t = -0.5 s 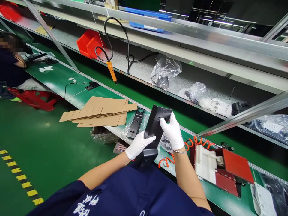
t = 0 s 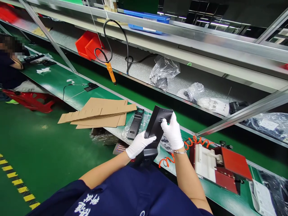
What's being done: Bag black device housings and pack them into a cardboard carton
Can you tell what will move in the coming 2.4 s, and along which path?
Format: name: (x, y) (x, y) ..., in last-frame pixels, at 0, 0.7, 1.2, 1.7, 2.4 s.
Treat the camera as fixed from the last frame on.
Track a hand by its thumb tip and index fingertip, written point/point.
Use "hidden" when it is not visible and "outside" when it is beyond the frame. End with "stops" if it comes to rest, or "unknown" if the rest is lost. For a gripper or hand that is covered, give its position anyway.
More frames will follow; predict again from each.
black device housing: (152, 139) (157, 138) (207, 205) (218, 211) (211, 208)
left hand: (156, 137)/(155, 134) (158, 131)/(160, 127) (212, 199)/(208, 192) (220, 202)/(213, 196) (211, 196)/(207, 193)
right hand: (163, 120)/(168, 110) (160, 172)/(159, 167) outside outside outside

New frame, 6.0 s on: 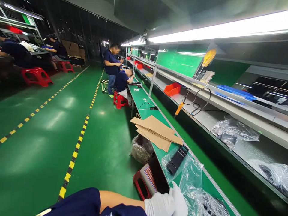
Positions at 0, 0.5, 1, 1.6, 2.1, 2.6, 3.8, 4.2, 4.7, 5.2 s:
left hand: (179, 209)/(184, 202) outside outside outside unknown

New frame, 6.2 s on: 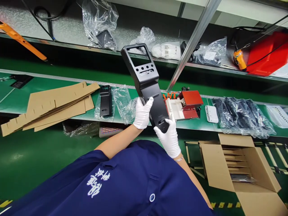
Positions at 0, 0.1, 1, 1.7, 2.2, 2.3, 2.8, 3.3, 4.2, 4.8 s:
black device housing: (149, 91) (148, 90) (147, 92) (144, 105) (166, 122) (165, 122) (161, 117) (149, 107) (158, 115) (183, 120)
left hand: (153, 97)/(149, 96) (152, 97)/(149, 95) (145, 95)/(145, 92) (98, 85)/(120, 85) unknown
right hand: (156, 127)/(165, 119) (154, 127)/(164, 119) (167, 124)/(166, 120) (175, 133)/(181, 128) (187, 137)/(190, 131) (187, 137)/(191, 133) (185, 133)/(188, 125) (164, 121)/(171, 109) (176, 119)/(174, 114) (216, 131)/(219, 127)

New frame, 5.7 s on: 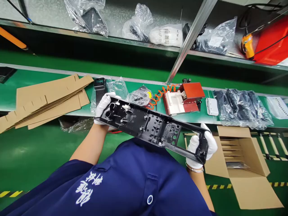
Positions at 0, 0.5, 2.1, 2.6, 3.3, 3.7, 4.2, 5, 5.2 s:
black device housing: (151, 127) (154, 128) (157, 128) (152, 115) (168, 137) (152, 120) (132, 117) (134, 119) (134, 119)
left hand: (109, 95)/(113, 95) (113, 97)/(115, 97) (114, 96)/(123, 96) (114, 93)/(124, 103) (131, 114)/(129, 113) (127, 109)/(127, 110) (123, 101)/(127, 98) (122, 106)/(127, 103) (121, 105)/(128, 102)
right hand: (193, 137)/(204, 133) (196, 135)/(210, 130) (195, 130)/(198, 130) unknown

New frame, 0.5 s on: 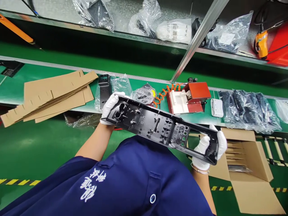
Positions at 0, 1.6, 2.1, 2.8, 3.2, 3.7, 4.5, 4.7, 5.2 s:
black device housing: (160, 128) (163, 129) (158, 115) (171, 137) (156, 120) (137, 115) (139, 117) (139, 117) (142, 113)
left hand: (119, 95)/(121, 95) (121, 94)/(130, 94) (120, 90)/(129, 101) (134, 112)/(133, 111) (131, 106)/(130, 108) (127, 99)/(131, 96) (126, 103)/(131, 101) (125, 102)/(132, 100) (130, 100)/(135, 98)
right hand: (203, 138)/(219, 134) (202, 133)/(205, 132) unknown

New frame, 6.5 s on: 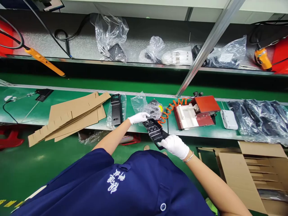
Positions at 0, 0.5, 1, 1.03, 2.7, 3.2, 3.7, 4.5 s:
black device housing: (155, 131) (161, 129) (167, 128) (167, 127) outside outside (286, 192) outside
clear plastic bag: (142, 107) (152, 115) (167, 126) (167, 126) outside outside (286, 192) outside

